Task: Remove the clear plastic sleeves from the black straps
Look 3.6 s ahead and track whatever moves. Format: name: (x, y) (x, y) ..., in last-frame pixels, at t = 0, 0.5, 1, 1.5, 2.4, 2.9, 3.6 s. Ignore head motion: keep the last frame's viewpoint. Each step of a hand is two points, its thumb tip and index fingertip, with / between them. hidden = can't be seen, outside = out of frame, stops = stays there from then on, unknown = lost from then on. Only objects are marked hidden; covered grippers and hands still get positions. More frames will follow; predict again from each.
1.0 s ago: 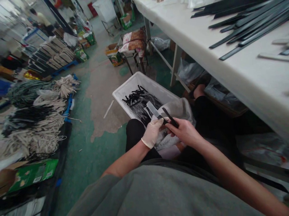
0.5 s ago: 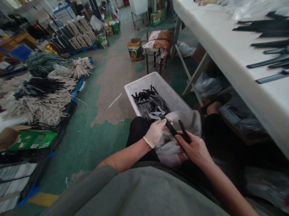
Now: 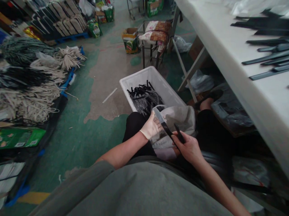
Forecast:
bunch of black straps: (180, 134) (176, 128) (180, 139) (176, 131) (182, 135) (230, 157) (240, 116)
black strap: (167, 128) (164, 125) (168, 131) (165, 124) (170, 132) (176, 141) (189, 133)
clear plastic sleeve: (158, 115) (156, 114) (156, 116) (157, 116) (162, 119) (174, 139) (187, 134)
left hand: (154, 112)/(162, 116) (161, 117)/(161, 119) (162, 117)/(161, 119) (166, 121)/(165, 122) (167, 121)/(167, 122) (151, 105)/(160, 107) (181, 138)/(183, 140)
right hand: (172, 136)/(172, 137) (170, 132)/(171, 135) (170, 136)/(174, 142) (171, 133)/(175, 141) (177, 134)/(172, 128) (202, 153)/(198, 153) (222, 118)/(214, 119)

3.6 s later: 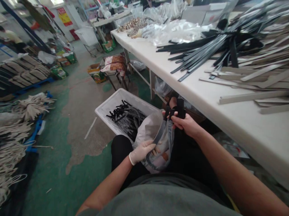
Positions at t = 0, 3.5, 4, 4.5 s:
bunch of black straps: (180, 110) (189, 126) (165, 142) (186, 116)
clear plastic sleeve: hidden (153, 134) (152, 142) (157, 123)
left hand: (156, 144)/(161, 144) (158, 138)/(157, 145) (155, 149)/(155, 153) (154, 155)/(150, 157)
right hand: (171, 116)/(169, 118) (186, 126)/(185, 125) (162, 148)/(162, 146) (174, 123)/(175, 125)

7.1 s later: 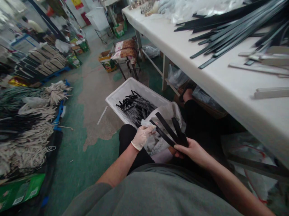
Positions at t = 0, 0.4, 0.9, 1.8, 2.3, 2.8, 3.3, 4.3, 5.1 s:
bunch of black straps: (179, 134) (188, 128) (173, 137) (174, 129) (170, 129) (164, 131) (173, 136) (208, 140) (197, 104)
black strap: (165, 137) (174, 126) (160, 134) (160, 129) (154, 124) (151, 124) (159, 130) (166, 144) (172, 132)
clear plastic sleeve: (148, 124) (148, 124) (146, 124) (145, 112) (138, 114) (143, 122) (151, 124) (165, 143) (171, 133)
left hand: (154, 125)/(154, 126) (148, 121)/(149, 124) (148, 121)/(149, 123) (160, 128)/(159, 128) (155, 125)/(155, 126) (161, 128)/(160, 131) (161, 127)/(158, 130) (142, 119)/(150, 119) (166, 139)/(170, 141)
right hand: (173, 145)/(176, 146) (179, 137)/(186, 148) (170, 147)/(175, 150) (169, 136)/(169, 129) (165, 133)/(162, 124) (169, 137)/(163, 127) (171, 140)/(166, 135) (190, 147)/(188, 149) (185, 113)/(181, 113)

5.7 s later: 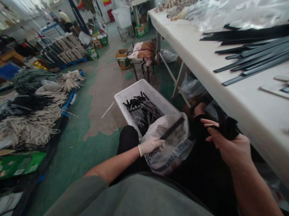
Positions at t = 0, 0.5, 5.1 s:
bunch of black straps: (228, 128) (207, 112) (175, 137)
black strap: (167, 133) (154, 105) hidden
clear plastic sleeve: (165, 135) (154, 105) hidden
white woven sack: (168, 144) (168, 144) (165, 138)
left hand: (165, 139)/(164, 147) (156, 113)/(148, 107) (160, 144)/(158, 140)
right hand: (207, 128)/(204, 123) (198, 113)/(199, 109) (174, 141)/(173, 139)

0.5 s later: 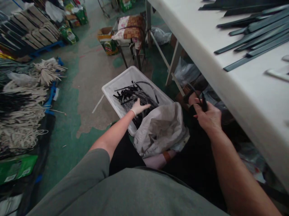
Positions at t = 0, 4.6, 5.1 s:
bunch of black straps: (203, 103) (169, 131) (181, 109)
left hand: (149, 105)/(140, 99) (154, 139)/(152, 135) (154, 143)/(156, 136)
right hand: (193, 104)/(195, 99) (168, 137)/(167, 134) (175, 114)/(174, 110)

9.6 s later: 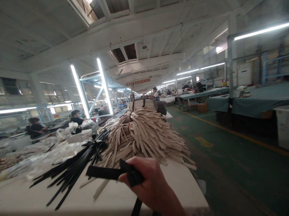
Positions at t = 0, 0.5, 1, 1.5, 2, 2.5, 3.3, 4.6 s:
bunch of black straps: (129, 173) outside outside outside outside outside outside outside
black strap: (104, 173) outside outside outside outside outside outside hidden
right hand: (120, 180)/(124, 176) outside outside outside outside outside outside unknown

